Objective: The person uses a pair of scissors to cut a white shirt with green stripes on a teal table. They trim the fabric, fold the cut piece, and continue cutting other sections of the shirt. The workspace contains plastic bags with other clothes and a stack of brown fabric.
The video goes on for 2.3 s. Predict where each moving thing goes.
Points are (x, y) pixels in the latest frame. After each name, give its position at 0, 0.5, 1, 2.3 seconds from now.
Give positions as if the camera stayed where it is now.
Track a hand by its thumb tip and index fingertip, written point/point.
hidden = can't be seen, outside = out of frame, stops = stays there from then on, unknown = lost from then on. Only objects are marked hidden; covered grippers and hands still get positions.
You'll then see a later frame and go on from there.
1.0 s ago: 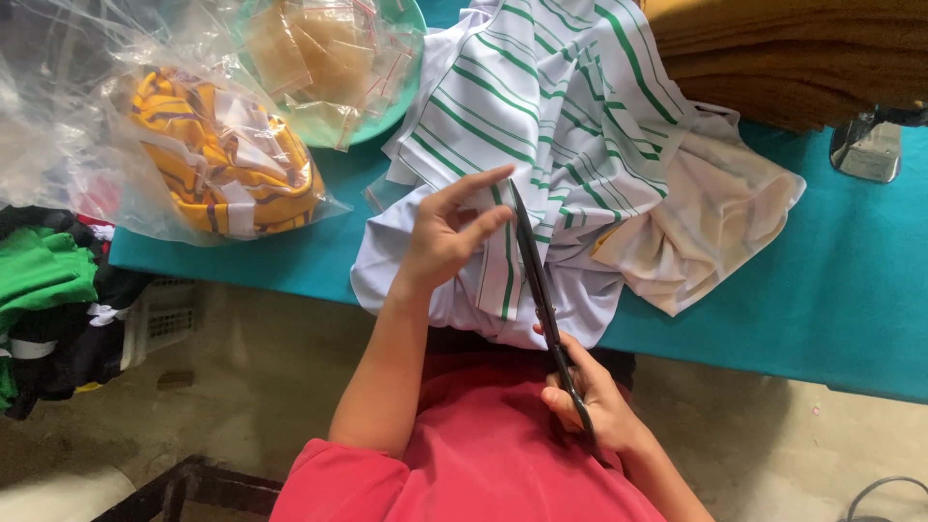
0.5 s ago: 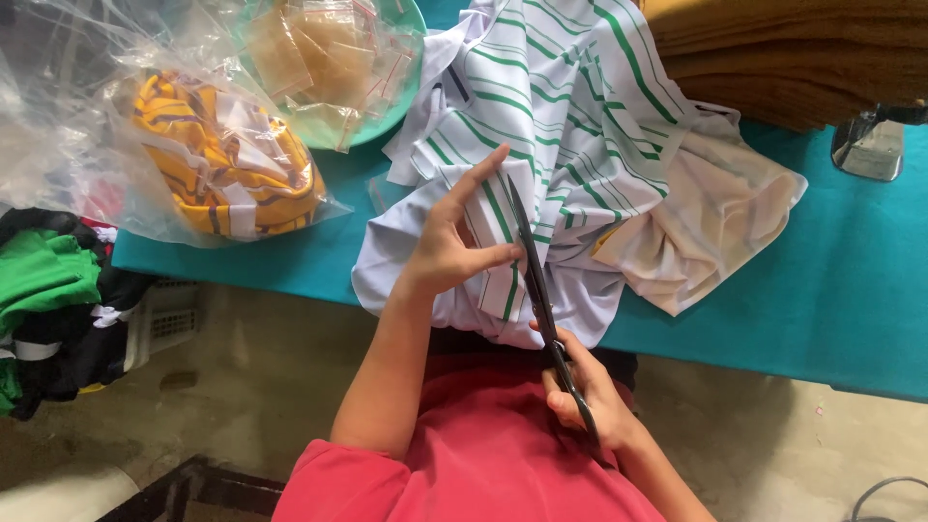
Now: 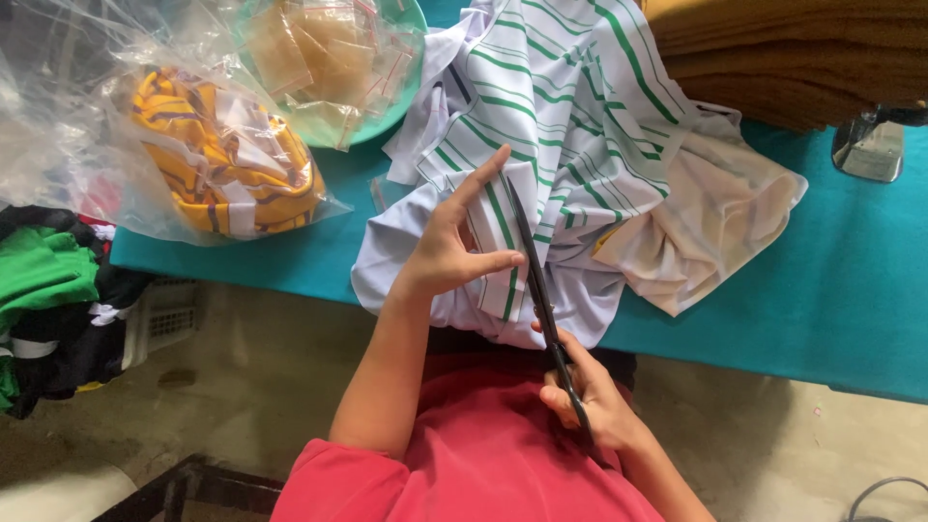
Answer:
left hand: (526, 258)/(504, 152) (505, 211)/(501, 163) (517, 244)/(506, 161) (515, 222)/(511, 162)

